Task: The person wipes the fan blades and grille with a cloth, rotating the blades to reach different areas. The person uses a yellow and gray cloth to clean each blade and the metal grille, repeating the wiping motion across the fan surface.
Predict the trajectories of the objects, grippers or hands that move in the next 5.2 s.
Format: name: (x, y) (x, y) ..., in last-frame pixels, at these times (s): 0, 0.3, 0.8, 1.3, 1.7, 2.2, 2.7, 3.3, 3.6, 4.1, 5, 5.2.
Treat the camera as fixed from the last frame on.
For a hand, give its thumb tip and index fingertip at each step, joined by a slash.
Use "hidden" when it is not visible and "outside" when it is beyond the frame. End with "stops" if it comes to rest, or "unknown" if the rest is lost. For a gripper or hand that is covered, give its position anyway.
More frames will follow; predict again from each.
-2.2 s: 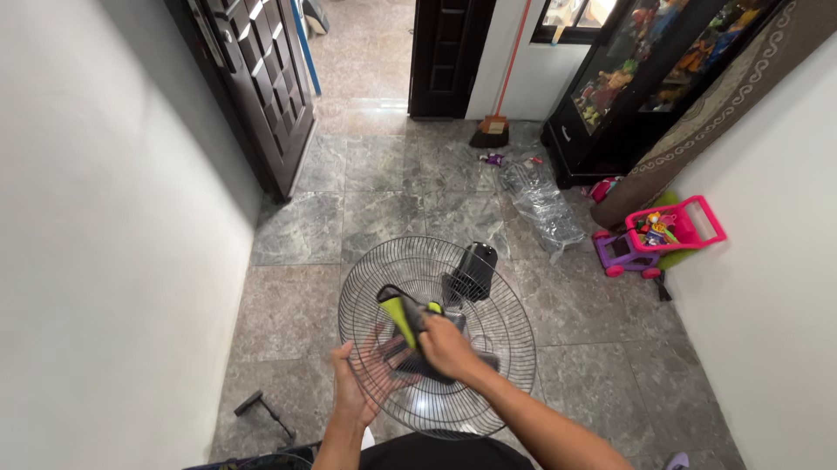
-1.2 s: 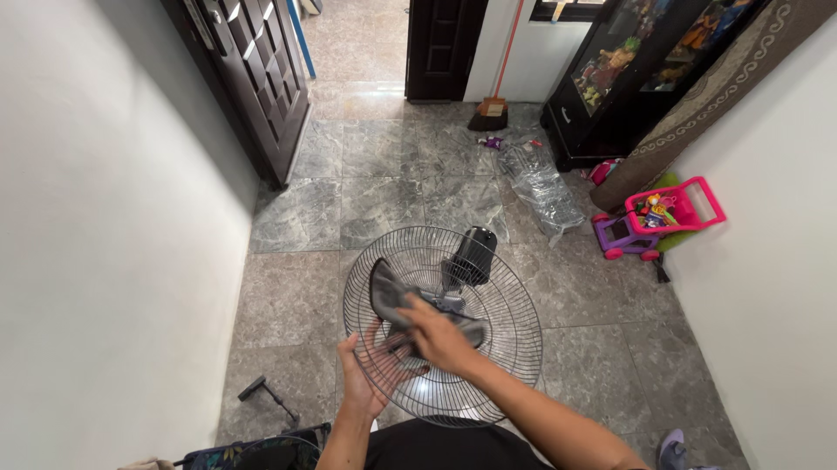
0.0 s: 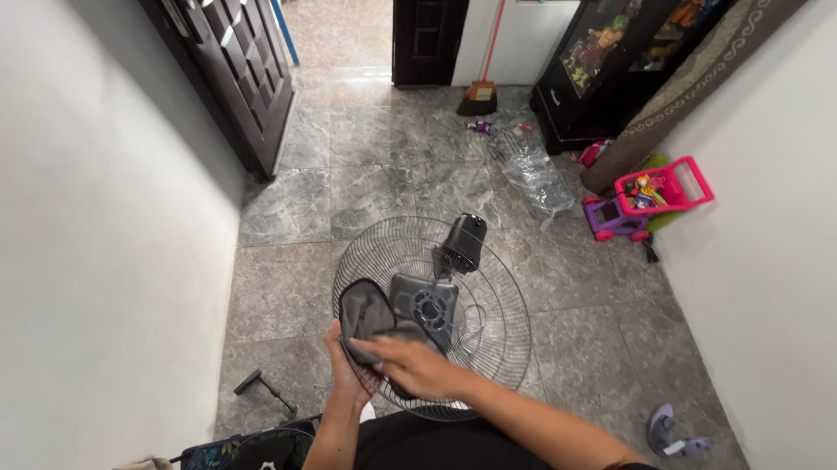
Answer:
round wire fan grille: (432, 315) (437, 319) (435, 311) (430, 316) (429, 313) (427, 317) (429, 314) (441, 301) (463, 313) (445, 306) (445, 309) (451, 316)
yellow and gray cloth: (375, 320) (410, 306) (382, 326) (371, 331) (399, 322) (379, 335) (385, 315) (388, 294) (401, 260) (394, 272) (410, 251) (428, 242)
left hand: (329, 317)/(380, 312) (327, 330)/(379, 314) (337, 339)/(382, 321) (333, 348)/(381, 322) (332, 349)/(377, 325) (319, 336)/(381, 330) (325, 335)/(368, 315) (348, 332)/(384, 313) (361, 334)/(404, 318) (361, 338)/(395, 310) (362, 346)/(384, 299) (362, 348)/(390, 301)
right hand: (392, 356)/(361, 334) (396, 343)/(377, 321) (386, 360)/(376, 348) (400, 365)/(373, 350) (390, 365)/(369, 337) (383, 376)/(368, 362) (379, 367)/(359, 335) (369, 344)/(361, 312) (377, 311)/(378, 287) (397, 317)/(390, 282) (435, 267)/(424, 245) (443, 253)/(439, 241)

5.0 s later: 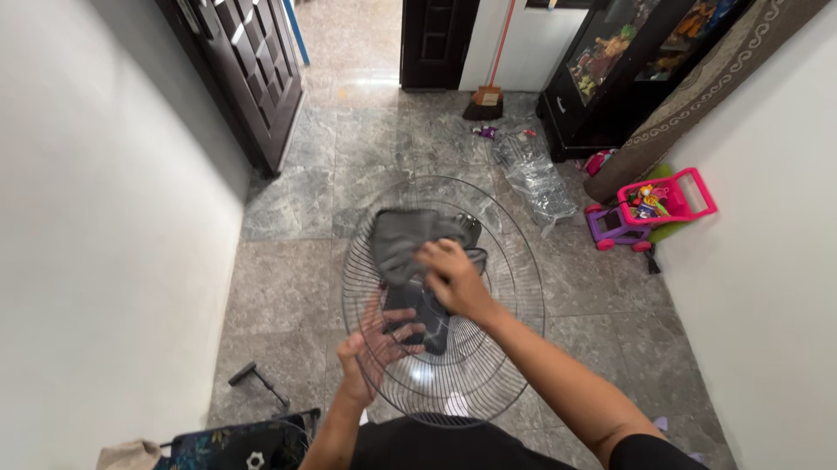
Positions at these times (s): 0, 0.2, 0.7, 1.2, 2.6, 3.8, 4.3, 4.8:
round wire fan grille: (443, 300) (449, 308) (450, 305) (454, 300) (462, 301) (459, 305) (450, 299) (459, 295)
yellow and gray cloth: (411, 243) (429, 235) (441, 212) (448, 215) (488, 209) (464, 227) (440, 203) (443, 198)
left hand: (359, 332)/(382, 289) (358, 334)/(389, 292) (366, 344)/(390, 293) (367, 347)/(390, 292) (369, 348)/(398, 294) (364, 340)/(401, 288) (356, 341)/(390, 290) (367, 344)/(396, 289)
right hand: (435, 260)/(425, 237) (444, 247)/(440, 235) (453, 235)/(454, 212) (462, 235)/(449, 192) (496, 244)/(489, 205) (485, 245)/(475, 213) (453, 242)/(445, 214) (461, 231)/(450, 200)

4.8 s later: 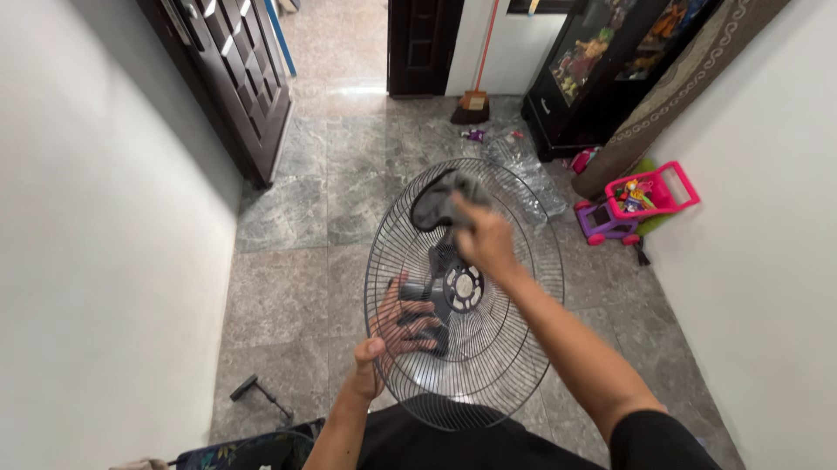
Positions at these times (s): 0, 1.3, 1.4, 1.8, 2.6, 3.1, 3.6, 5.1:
round wire fan grille: (464, 292) (479, 290) (469, 289) (450, 272) (414, 250) (410, 238) (411, 245) (445, 265)
yellow and gray cloth: (442, 202) (502, 205) (475, 228) (482, 225) (468, 242) (461, 243) (466, 286) (423, 281)
left hand: (380, 344)/(403, 292) (400, 344)/(413, 287) (395, 341)/(406, 282) (383, 338)/(386, 274) (358, 328)/(358, 265) (363, 323)/(354, 258) (359, 316)/(356, 256) (367, 312)/(387, 275)
right hand: (462, 233)/(449, 204) (503, 243)/(508, 205) (483, 265)/(484, 233) (477, 253)/(480, 238) (473, 272)/(476, 239) (471, 273)/(468, 238) (472, 276)/(471, 260) (436, 292)/(430, 280)

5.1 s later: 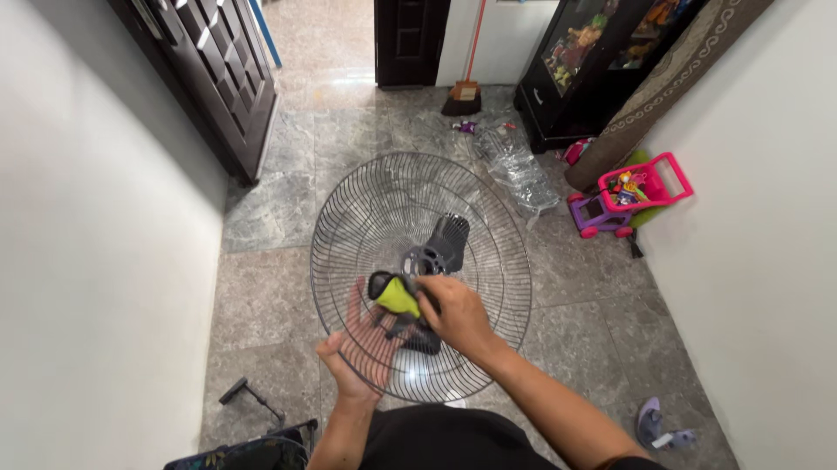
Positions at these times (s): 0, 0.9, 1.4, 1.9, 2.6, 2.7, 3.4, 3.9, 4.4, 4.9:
round wire fan grille: (421, 275) (431, 291) (421, 293) (376, 201) (409, 284) (416, 282) (403, 309) (404, 308) stops
yellow and gray cloth: (396, 295) (388, 304) (388, 299) (403, 324) (519, 296) (524, 292) (499, 308) (498, 310) (438, 272) (437, 243)
left hand: (337, 330)/(361, 286) (344, 338)/(375, 303) (337, 349)/(365, 302) (346, 354)/(351, 282) (272, 316)/(302, 294) (278, 312)/(307, 290) (291, 329)/(317, 308) (315, 311)/(324, 331) (331, 304)/(325, 305) (342, 299)/(341, 306)
right hand: (410, 306)/(404, 293) (394, 333)/(385, 309) (402, 309)/(397, 286) (406, 383)/(425, 381) (537, 261)/(518, 263) (550, 266)/(536, 267) (506, 276)/(496, 282) (503, 277)/(500, 282) (449, 283)/(438, 271) (440, 253)/(433, 239)

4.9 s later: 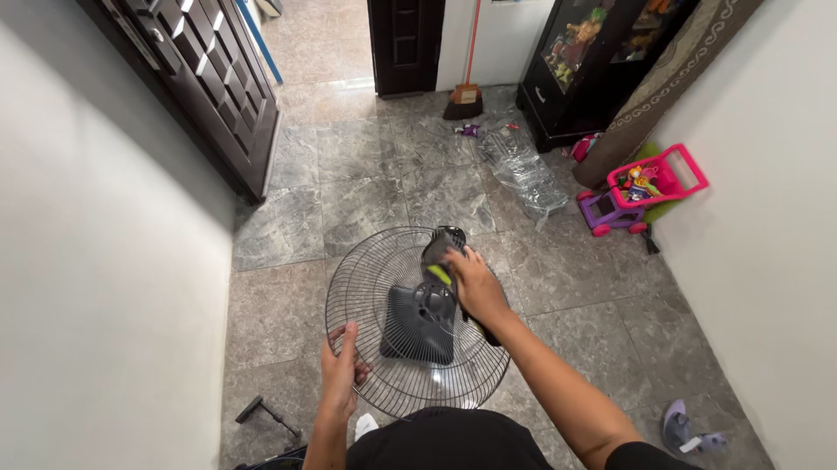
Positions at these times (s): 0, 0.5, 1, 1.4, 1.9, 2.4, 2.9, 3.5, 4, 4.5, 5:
round wire fan grille: (418, 322) (425, 321) (423, 323) (422, 330) (417, 327) (416, 325) (419, 330) (415, 338) (404, 342) (416, 352) (404, 346)
yellow and gray cloth: (443, 260) (376, 313) (428, 307) (386, 299) (353, 327) (352, 326) (349, 332) (370, 256) (432, 263) (435, 272) (419, 269)
left hand: (350, 323)/(350, 328) (327, 325)/(366, 333) (324, 324)/(371, 331) (325, 326)/(373, 338) (325, 338)/(355, 342) (321, 337)/(352, 355) (319, 338)/(360, 349) (317, 321)/(356, 334) (311, 276)/(339, 313) (375, 242)/(371, 252) (383, 241)/(382, 242)
right hand: (446, 271)/(439, 256) (380, 359)/(369, 308) (378, 342)/(357, 319) (374, 326)/(344, 310) (368, 338)/(352, 328) (362, 342)/(348, 331) (365, 337)/(351, 323) (382, 268)/(369, 259) (407, 224)/(395, 219) (413, 236)/(407, 223) (417, 249)/(419, 227)

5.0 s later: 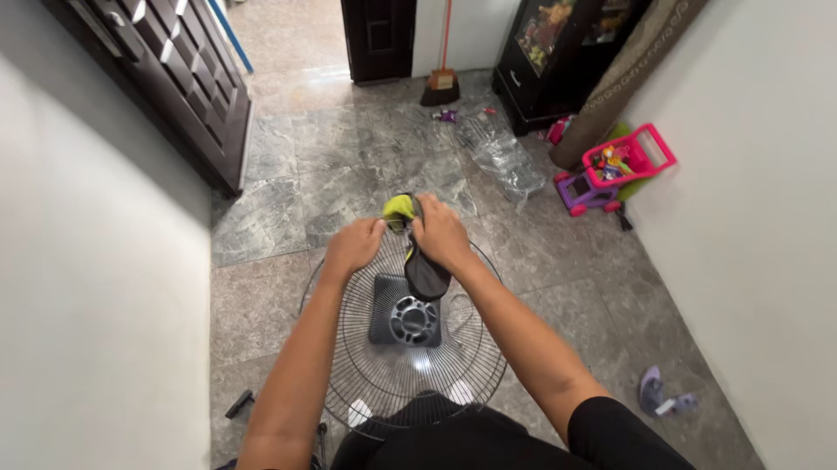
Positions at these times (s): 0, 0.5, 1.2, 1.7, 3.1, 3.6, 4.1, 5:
yellow and gray cloth: (416, 251) (417, 273) (430, 303) (438, 276) (475, 259) (475, 281) (473, 268) (477, 253)
left hand: (380, 225)/(378, 226) (376, 229)/(376, 227) (394, 238)/(382, 219) (405, 246)/(393, 219) (406, 251)/(383, 225) (409, 250)/(385, 224) (407, 251)/(381, 225) (395, 259)/(367, 234)
right hand: (413, 231)/(415, 209) (395, 228)/(392, 211) (425, 290)/(409, 258) (431, 295)/(432, 255) (470, 273)/(459, 245) (469, 267)/(472, 237) (467, 254)/(470, 227) (465, 274)/(464, 254)

